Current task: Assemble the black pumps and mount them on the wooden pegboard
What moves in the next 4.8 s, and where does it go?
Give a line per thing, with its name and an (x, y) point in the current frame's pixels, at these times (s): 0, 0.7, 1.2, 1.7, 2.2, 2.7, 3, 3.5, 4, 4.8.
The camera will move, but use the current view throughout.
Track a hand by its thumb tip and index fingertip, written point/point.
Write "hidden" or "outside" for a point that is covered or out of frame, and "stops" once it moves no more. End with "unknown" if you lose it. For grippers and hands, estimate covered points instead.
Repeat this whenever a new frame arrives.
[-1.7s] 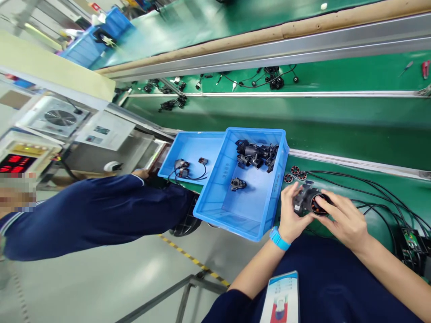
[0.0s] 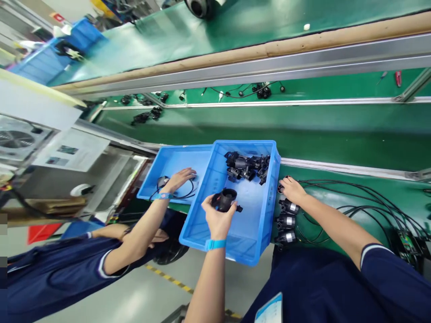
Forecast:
black pump housing: (225, 200) (292, 218) (308, 231) (323, 216) (316, 214) (310, 207) (322, 218) (324, 222) (334, 226) (319, 205)
silver motor stator with cable: (282, 187) (313, 233) (321, 239) (332, 225) (336, 219) (343, 206) (346, 214) (350, 229) (352, 236) hidden
left hand: (235, 202)/(216, 196) (308, 223)/(288, 204) (322, 232)/(298, 212) (323, 232)/(303, 203) (310, 222)/(310, 204) (307, 220)/(307, 199) (329, 238)/(321, 210) (335, 246)/(324, 206) (343, 250)/(326, 209) (266, 211)/(254, 201)
right hand: (284, 191)/(283, 193) (327, 234)/(319, 228) (316, 246)/(319, 217) (328, 225)/(328, 214) (341, 229)/(330, 222) (346, 207)/(340, 205) (359, 223)/(348, 218) (363, 236)/(348, 232) (339, 242)/(337, 222) (322, 199)/(324, 208)

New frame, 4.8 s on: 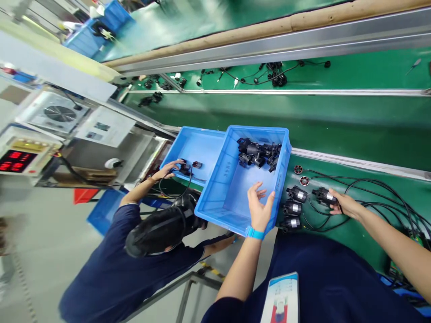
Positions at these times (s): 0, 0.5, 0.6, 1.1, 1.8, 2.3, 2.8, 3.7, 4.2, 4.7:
black pump housing: (325, 196) (317, 200) stops
black pump housing: hidden (252, 154) (253, 154) (237, 179) (320, 193) (321, 191) (332, 182) (324, 150) (307, 158) (307, 158)
silver motor stator with cable: (304, 180) (303, 179) (302, 178) (320, 169) (344, 188) (337, 187) (341, 181) hidden hidden hidden
left hand: (273, 193)/(262, 184) (262, 161)/(252, 160) (262, 159)/(253, 161) (234, 179)/(229, 179) (335, 204)/(326, 167) (340, 203)/(324, 172) (341, 192)/(341, 176) (327, 163)/(324, 144) (308, 150)/(309, 147) unknown
right hand: (328, 190)/(329, 199) (308, 182)/(303, 182) (307, 182)/(303, 181) (326, 178)/(323, 165) (360, 200)/(347, 196) (351, 202)/(341, 190) (343, 190)/(336, 182) (349, 167)/(351, 158) (306, 178)/(301, 171) (301, 176)/(298, 174)

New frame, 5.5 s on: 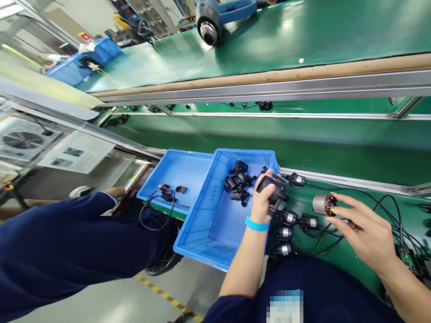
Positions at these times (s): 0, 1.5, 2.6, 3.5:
black pump housing: (271, 189) (322, 207) (293, 192) (295, 191)
silver motor stator with cable: (325, 205) (332, 211) hidden hidden
black controller boxes with green circuit boards: hidden (414, 262) (414, 262) (412, 278)
left hand: (271, 186)/(269, 179) (329, 216)/(319, 200) (294, 256)/(292, 235) (290, 263)/(290, 238)
right hand: (334, 220)/(330, 213) (329, 219)/(329, 205) (305, 187)/(305, 187) (407, 268)/(411, 262)

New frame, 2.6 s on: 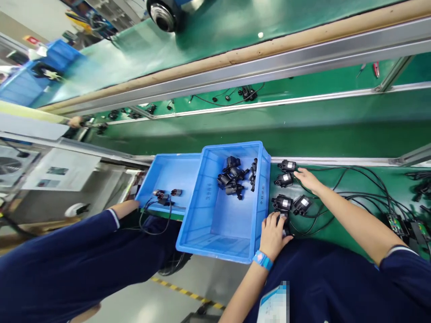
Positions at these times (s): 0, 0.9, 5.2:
black pump with white label: (281, 218) (284, 213) outside
black controller boxes with green circuit boards: (397, 225) (397, 239) hidden
left hand: (290, 237)/(287, 219) (288, 244)/(286, 223) outside
right hand: (294, 172)/(295, 173) (393, 232)/(397, 226) unknown

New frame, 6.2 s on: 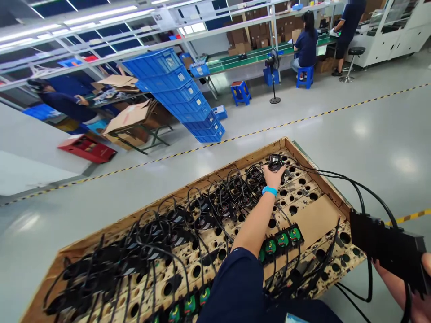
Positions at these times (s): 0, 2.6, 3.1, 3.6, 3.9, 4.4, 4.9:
left hand: (285, 167)/(275, 164) (302, 174)/(326, 200) (262, 160)/(262, 160) (265, 171)/(260, 166) (267, 161)/(263, 160) (310, 236)/(308, 230) (320, 253)/(314, 244)

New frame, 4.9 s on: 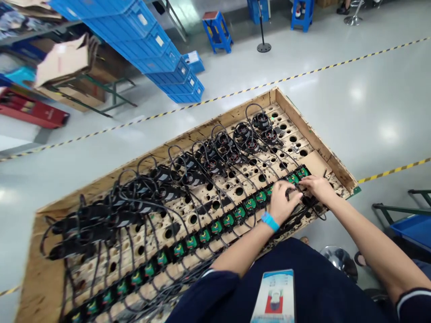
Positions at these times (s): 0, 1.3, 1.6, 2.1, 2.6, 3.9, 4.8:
left hand: (303, 198)/(297, 193) (234, 251)/(233, 239) (286, 189)/(285, 185) (288, 174)/(289, 170) (299, 167)/(300, 166) unknown
right hand: (305, 183)/(299, 184) (304, 179)/(303, 179) (309, 178)/(305, 177) (302, 181)/(302, 183) (294, 187)/(294, 190) outside outside

